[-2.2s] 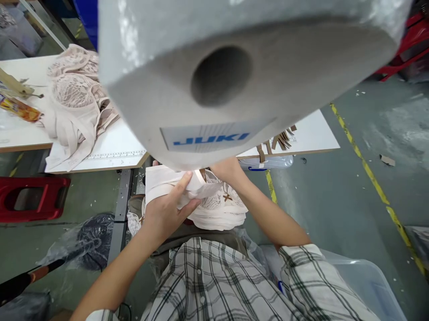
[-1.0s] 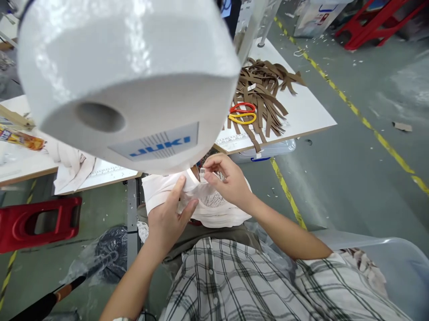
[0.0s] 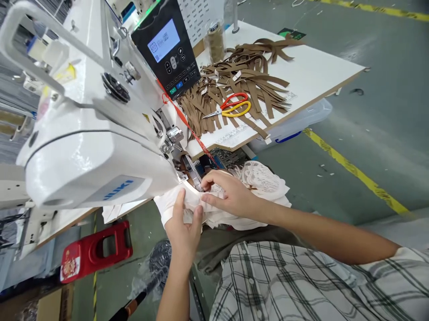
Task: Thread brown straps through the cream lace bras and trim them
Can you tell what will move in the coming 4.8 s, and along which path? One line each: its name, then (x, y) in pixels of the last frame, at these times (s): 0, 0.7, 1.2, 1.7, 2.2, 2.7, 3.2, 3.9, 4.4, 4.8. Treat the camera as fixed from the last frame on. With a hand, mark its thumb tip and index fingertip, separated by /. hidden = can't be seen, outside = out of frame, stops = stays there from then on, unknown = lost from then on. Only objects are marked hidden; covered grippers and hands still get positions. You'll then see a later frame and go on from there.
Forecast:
cream lace bra: (191, 200) (211, 216) (224, 207) (223, 210) (224, 207) (239, 237) (254, 196) (242, 188) stops
cream lace bra: (178, 244) (178, 244) (178, 244) (178, 244) (178, 244) (178, 244) (178, 244) (179, 237) (175, 241) outside
left hand: (198, 206)/(182, 191) (242, 245)/(210, 215) (221, 237)/(225, 230) (215, 240)/(219, 253) (213, 239)/(217, 244) unknown
right hand: (202, 198)/(202, 189) (216, 203)/(216, 207) (228, 234)/(231, 235) (226, 233)/(228, 235) (223, 233)/(222, 232) (239, 258)/(232, 258) (330, 170)/(337, 173) (188, 234)/(189, 226) (177, 220)/(173, 208) outside/(241, 319)

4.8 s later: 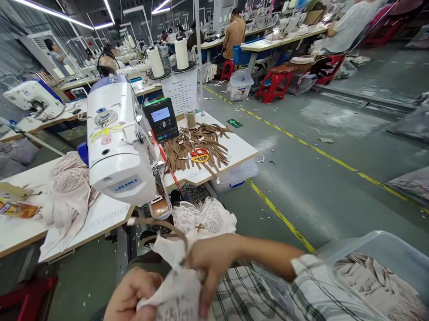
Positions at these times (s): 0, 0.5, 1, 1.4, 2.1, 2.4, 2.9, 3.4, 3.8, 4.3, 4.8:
cream lace bra: (176, 287) (229, 227) (218, 175) (201, 193) (205, 212) (206, 208) (190, 216) (201, 221) (261, 261) (226, 241) (227, 235)
brown strap: (164, 225) (198, 214) (230, 203) (205, 216) (201, 210) (199, 207) (197, 115) (207, 213) (227, 199) (248, 204) (233, 211)
left hand: (153, 294)/(154, 293) (196, 226)/(192, 225) (195, 224)/(203, 218) (193, 219)/(199, 217) (181, 212)/(190, 214) (193, 221)/(196, 226) (187, 230)/(183, 216) (211, 223)/(208, 207) (235, 228)/(228, 213) (189, 255)/(188, 262) (178, 232)/(176, 230)
right hand: (198, 316)/(187, 298) (210, 176)/(212, 176) (187, 149)/(192, 148) (189, 130)/(189, 134) unknown

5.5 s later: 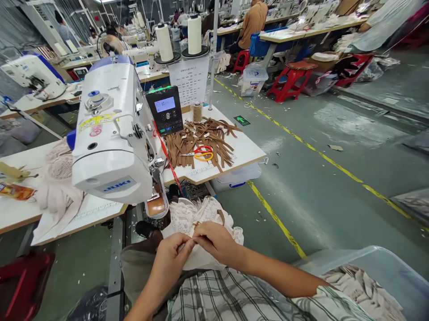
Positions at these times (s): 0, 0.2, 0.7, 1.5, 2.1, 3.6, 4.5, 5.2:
cream lace bra: (204, 252) (208, 256) (244, 278) (191, 229) (191, 227) (184, 242) (177, 232) (177, 232)
brown strap: (221, 217) (214, 237) (270, 235) (181, 247) (179, 242) (181, 227) (163, 205) (168, 209)
left hand: (192, 240)/(193, 250) (199, 244)/(198, 254) (243, 237)/(244, 247) (165, 242)/(170, 241) (169, 239)/(168, 243) (168, 236)/(170, 236) (147, 222)/(155, 215) (147, 223)/(157, 213)
right hand: (196, 239)/(194, 240) (201, 247)/(201, 245) (251, 239)/(248, 237) (176, 252)/(175, 256) (175, 243)/(174, 250) (175, 232)/(176, 236) (161, 208)/(168, 207) (162, 210)/(157, 208)

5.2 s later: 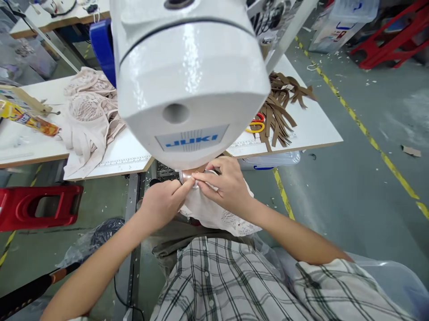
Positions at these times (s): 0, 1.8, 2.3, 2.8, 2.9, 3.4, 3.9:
cream lace bra: (218, 210) (229, 198) (229, 201) (222, 200) (217, 205) (205, 217) (203, 218)
brown strap: (208, 180) hidden hidden hidden hidden (201, 207) (170, 200)
left hand: (180, 190)/(191, 181) (194, 184)/(194, 179) (192, 184)/(191, 173) (185, 185)/(182, 176) (182, 184)/(180, 183) (171, 212)/(178, 211) (150, 211)/(149, 210)
right hand: (201, 180)/(194, 176) (205, 165)/(195, 163) (205, 166)/(195, 160) (204, 168)/(202, 157) (208, 172)/(206, 170) (183, 231)/(186, 232) (162, 207)/(165, 203)

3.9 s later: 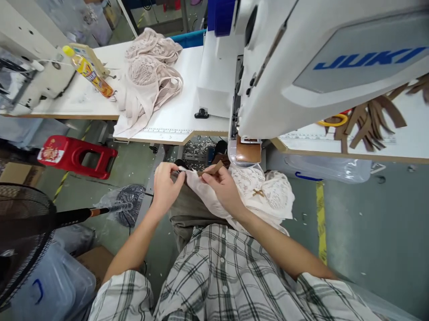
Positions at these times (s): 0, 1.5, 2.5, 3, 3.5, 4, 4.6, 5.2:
cream lace bra: (245, 194) (263, 193) (250, 193) (255, 186) (250, 196) (244, 202) (282, 202) (271, 178)
brown strap: (211, 169) (239, 177) (230, 190) (239, 181) (233, 182) hidden hidden hidden
red and yellow scissors: (333, 119) (323, 112) (261, 206) (248, 198) (287, 190) (371, 95) stops
left hand: (188, 175)/(187, 174) (229, 177)/(227, 187) (221, 175)/(221, 185) (225, 174)/(224, 183) (209, 170)/(211, 167) (210, 173)/(210, 178) (264, 170)/(256, 182) (244, 157)/(246, 148)
right hand: (203, 174)/(205, 172) (329, 110)/(331, 100) (256, 211)/(254, 196) (241, 205)/(239, 189) (277, 188)/(274, 176) (259, 195)/(251, 184) (278, 160)/(282, 164) (263, 128)/(267, 132)

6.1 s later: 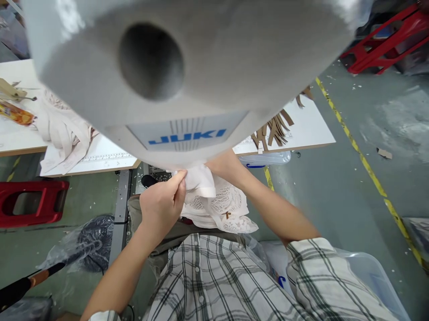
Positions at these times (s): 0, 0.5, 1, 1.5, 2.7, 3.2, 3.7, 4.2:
cream lace bra: (214, 198) (213, 202) (208, 203) (205, 205) (207, 224) (207, 215) (203, 221) (206, 216)
left hand: (181, 182)/(183, 171) (178, 182)/(181, 174) (174, 183)/(177, 175) (168, 183)/(173, 175) (180, 209)/(183, 196) (185, 219)/(183, 220) (179, 219)/(184, 222) (167, 228)/(172, 225)
right hand: (193, 150)/(196, 153) (193, 153)/(192, 155) (196, 157)/(197, 160) (197, 161)/(200, 168) (203, 188)/(210, 190) (208, 245)/(204, 260) (220, 229)/(216, 226) (241, 219)/(245, 211)

